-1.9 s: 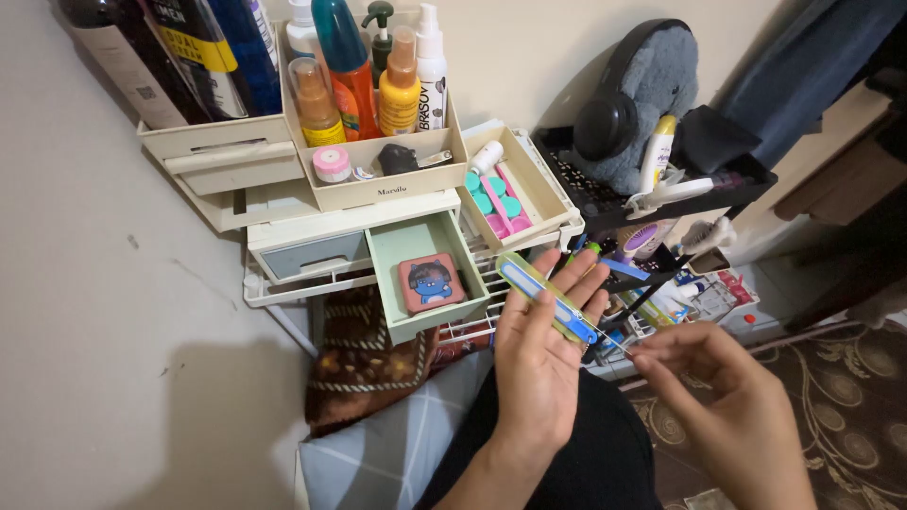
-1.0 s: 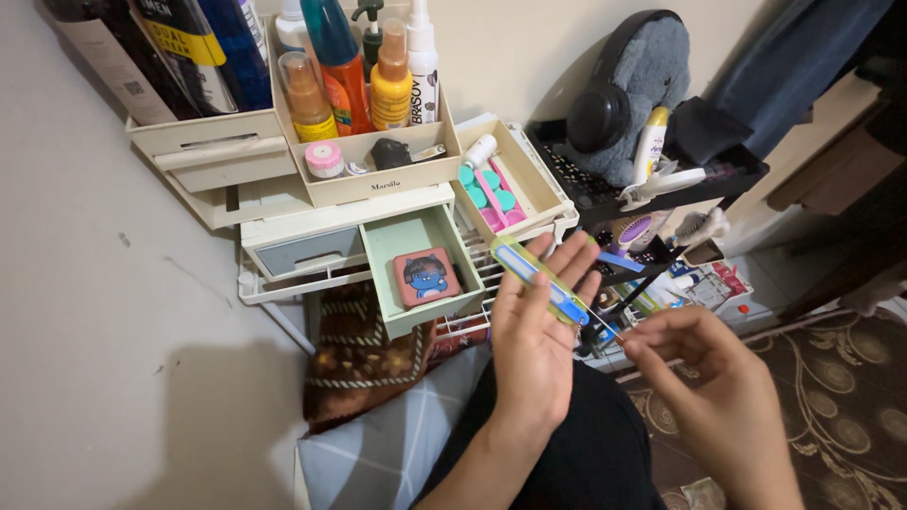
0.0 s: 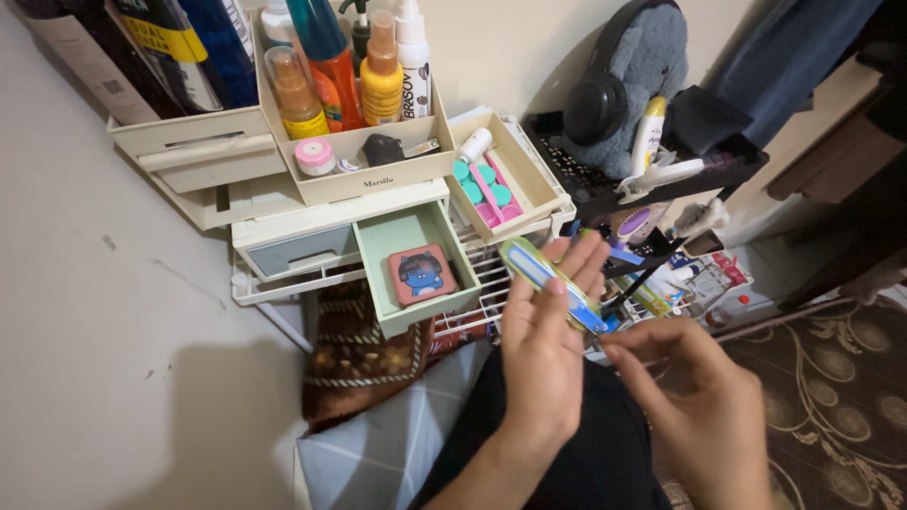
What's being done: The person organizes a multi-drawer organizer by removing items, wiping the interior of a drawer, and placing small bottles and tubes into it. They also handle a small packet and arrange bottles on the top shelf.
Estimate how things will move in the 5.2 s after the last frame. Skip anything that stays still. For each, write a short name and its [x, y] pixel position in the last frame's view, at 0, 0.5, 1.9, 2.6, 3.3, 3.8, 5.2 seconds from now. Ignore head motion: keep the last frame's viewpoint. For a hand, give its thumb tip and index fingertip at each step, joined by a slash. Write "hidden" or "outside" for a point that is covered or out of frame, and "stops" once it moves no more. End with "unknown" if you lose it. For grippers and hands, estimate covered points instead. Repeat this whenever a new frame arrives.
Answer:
slim green and blue tool case: [553, 286] [545, 281] [565, 290] [557, 288] [514, 276] [507, 150] hidden
left hand: [555, 275]/[563, 243] [546, 274]/[553, 240] [576, 290]/[592, 262] [561, 282]/[582, 255] [527, 282]/[542, 238] [533, 299]/[544, 275] [536, 289]/[548, 270]
right hand: [615, 355]/[627, 340] [578, 337]/[602, 308] [586, 339]/[609, 306] [593, 341]/[592, 316] [572, 324]/[577, 309] [528, 168]/[534, 161] [504, 143]/[511, 132]

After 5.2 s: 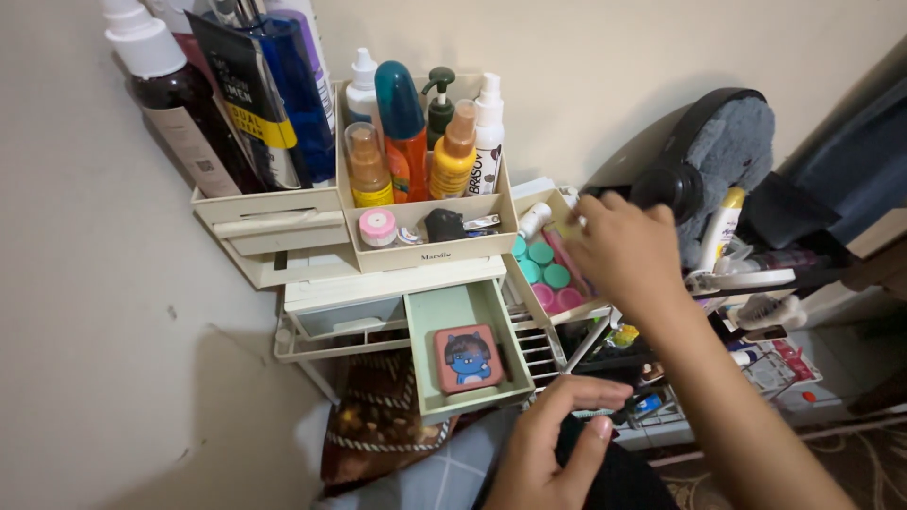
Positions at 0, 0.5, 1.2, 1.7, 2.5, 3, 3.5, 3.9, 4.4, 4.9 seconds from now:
white thread spool: [534, 220] [532, 207] [573, 248] [538, 248] [393, 299] [325, 402] [357, 392] stops
pink square cartoon case: [468, 357] [468, 357] [468, 357] [468, 357] [468, 357] [468, 357] [468, 357] [468, 366] [542, 196] [559, 237]
blue-grey drawer: [350, 317] [350, 317] [350, 317] [350, 317] [352, 361] [332, 374] [350, 366] stops
left hand: [604, 420]/[619, 398] [618, 368]/[612, 334] [637, 390]/[627, 356] [284, 385]/[314, 363] [339, 449]/[336, 429] [335, 461]/[335, 440] [350, 445]/[342, 423] [415, 457]/[415, 447] [570, 438]/[571, 425] [584, 375]/[593, 365]
right hand: [570, 235]/[578, 223] [537, 221]/[533, 200] [569, 263]/[584, 244] [528, 259]/[541, 228] [392, 307]/[371, 284] [310, 437]/[284, 416] [434, 356]/[423, 335] [465, 378]/[445, 344] [549, 192]/[533, 173] [546, 218]/[528, 219]

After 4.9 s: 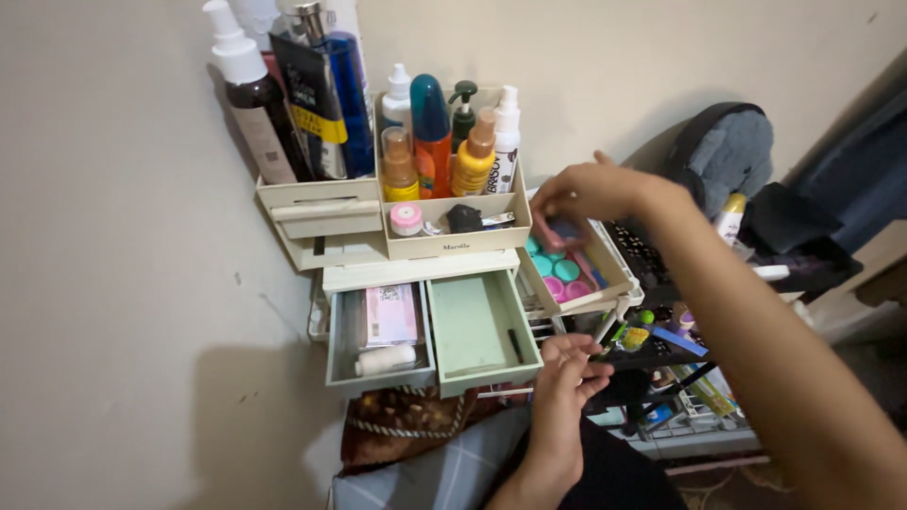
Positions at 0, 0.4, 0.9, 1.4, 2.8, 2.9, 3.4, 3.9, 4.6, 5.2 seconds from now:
cream drawer with lens cases: [577, 264] [577, 264] [577, 264] [577, 256] [299, 303] [301, 301] [296, 267] [326, 254] stops
light green drawer: [480, 331] [480, 331] [480, 331] [480, 331] [480, 331] [480, 331] [480, 331] [480, 331] [452, 336] [423, 309]
left hand: [581, 353]/[589, 345] [577, 352]/[581, 340] [569, 422]/[580, 426] [501, 426]/[510, 429] [246, 374]/[242, 321] [247, 367]/[249, 316] [311, 346]/[280, 306] [332, 352]/[304, 315] [359, 370]/[311, 379] [363, 372]/[326, 364]
right hand: [550, 212]/[534, 214] [571, 254]/[549, 219] [598, 310]/[606, 275] [607, 315]/[612, 301] [315, 364]/[314, 345] [312, 362]/[314, 343] [318, 280]/[330, 278] [341, 300]/[333, 279] [493, 385]/[490, 361] [473, 302]/[476, 282]

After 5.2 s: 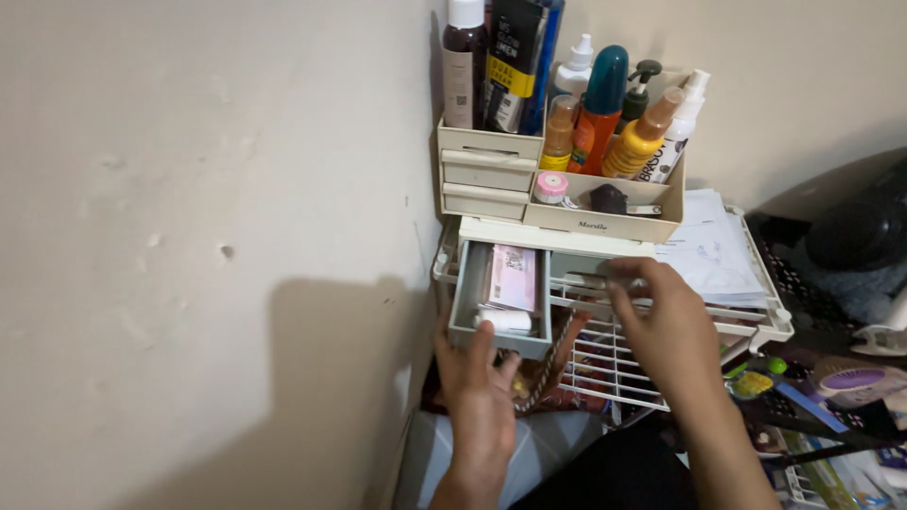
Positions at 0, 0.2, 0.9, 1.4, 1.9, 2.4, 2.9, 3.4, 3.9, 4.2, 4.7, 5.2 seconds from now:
white thread spool: [505, 322] [505, 322] [505, 322] [495, 380] [506, 380] [510, 383] [508, 382] [595, 310] [683, 253] [691, 259] stops
blue-grey drawer: [502, 297] [506, 301] [496, 321] [503, 322] [503, 322] [506, 321] [503, 324] [502, 324] [504, 319] [500, 316] [499, 324] [505, 329]
pink eyelash box: [512, 278] [512, 278] [512, 278] [514, 298] [512, 300] [515, 297] [502, 300] [499, 294] [499, 294] [499, 294] [499, 288] [506, 293]
left hand: [486, 328]/[446, 313] [492, 333]/[463, 309] [479, 382]/[450, 351] [467, 378]/[458, 347] [468, 376]/[458, 347] [474, 381]/[465, 348] [472, 383]/[462, 349] [465, 371]/[451, 339] [461, 378]/[441, 339] [459, 379]/[438, 339] [476, 373]/[447, 341] [482, 379]/[448, 343]
right hand: [611, 289]/[616, 270] [582, 312]/[583, 286] [526, 370]/[517, 338] [509, 393]/[485, 366] [524, 364]/[504, 336] [514, 395]/[511, 362] [520, 391]/[494, 369] [635, 287]/[594, 271] [682, 239]/[703, 228] [704, 241]/[719, 230] [496, 374]/[463, 305] [499, 353]/[463, 304]

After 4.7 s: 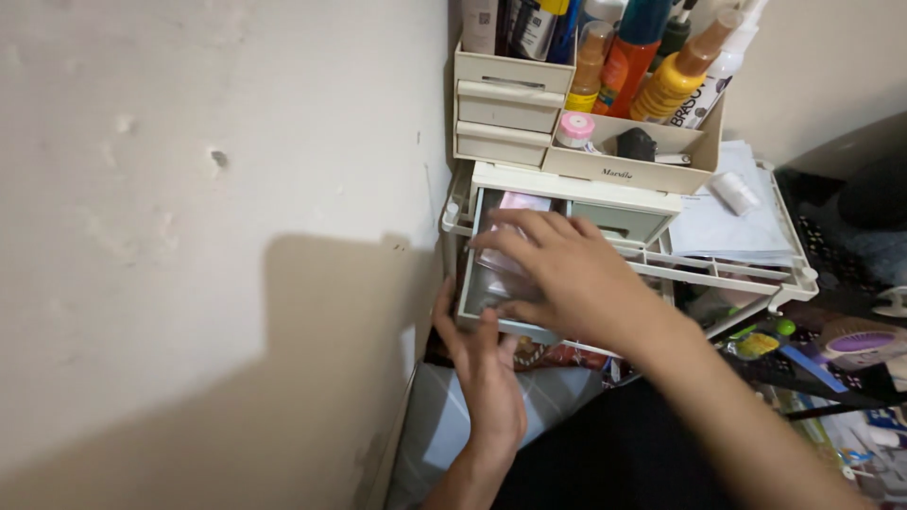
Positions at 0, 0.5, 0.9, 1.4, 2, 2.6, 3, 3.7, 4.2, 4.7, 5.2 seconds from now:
blue-grey drawer: [510, 265] [520, 269] [514, 264] [511, 256] [516, 258] [527, 253] stops
pink eyelash box: [513, 227] [519, 233] [523, 225] [517, 219] [524, 233] [609, 375] [575, 355] [571, 350] [574, 352] [628, 408] hidden
frosted zip pouch: [495, 286] [495, 286] [495, 286] [495, 286] [495, 286] [495, 286] [512, 255] [511, 249] [623, 239] [793, 319] [877, 361]
left hand: [486, 312]/[454, 282] [492, 318]/[456, 284] [492, 311]/[469, 279] [492, 306]/[466, 274] [493, 308]/[451, 273] [612, 419]/[591, 360] [557, 377]/[554, 342] [556, 376]/[549, 342] [563, 376]/[550, 346] [642, 384]/[659, 373] [771, 375]/[767, 353]
right hand: [507, 314]/[475, 242] [510, 292]/[474, 243] [511, 309]/[491, 246] [505, 286]/[503, 264] [520, 284]/[501, 248] [643, 383]/[625, 329] [530, 290]/[538, 282] [512, 278]/[526, 268] [715, 174]/[714, 173] [879, 226]/[859, 224] [876, 276]/[857, 281]

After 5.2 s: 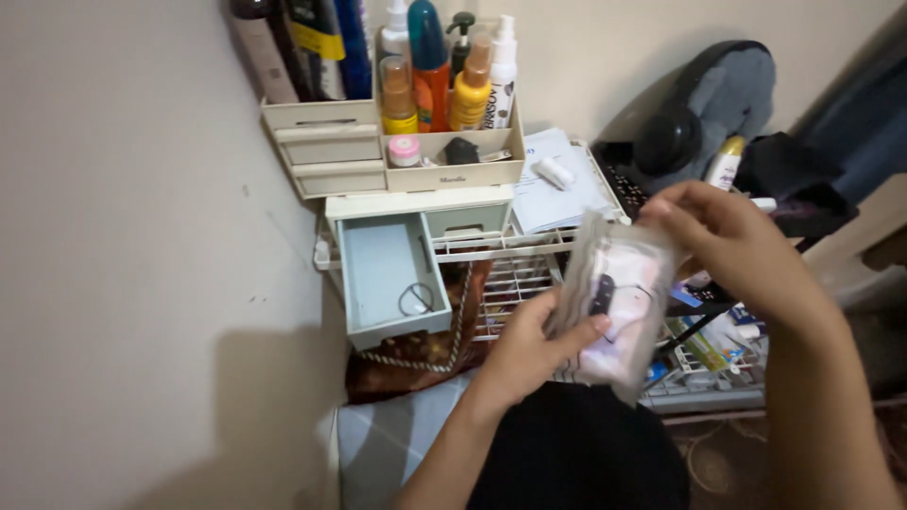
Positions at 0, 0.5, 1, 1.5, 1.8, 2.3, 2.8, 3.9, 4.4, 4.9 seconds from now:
pink eyelash box: hidden hidden hidden [589, 349] [591, 289] [641, 281] [598, 243] [629, 288] [636, 292] [609, 285]
frosted zip pouch: [618, 303] [608, 289] [598, 284] [636, 326] [670, 362] [662, 364] [639, 324] [719, 294] [667, 333] [640, 313]
left hand: [602, 326]/[602, 306] [602, 321]/[588, 291] [605, 325]/[582, 283] [589, 313]/[607, 320] [622, 321]/[607, 287] [646, 307]/[640, 297] [599, 270]/[594, 262] [661, 310]/[639, 284] [648, 306]/[652, 288] [626, 319]/[646, 308]
right hand: [649, 221]/[644, 227] [677, 266]/[678, 254] [641, 341]/[662, 320] [675, 333]/[668, 320] [676, 328]/[680, 299] [658, 324]/[659, 302] [710, 349]/[713, 338] [720, 324]/[728, 332] [678, 329]/[684, 336] [682, 316]/[703, 311]

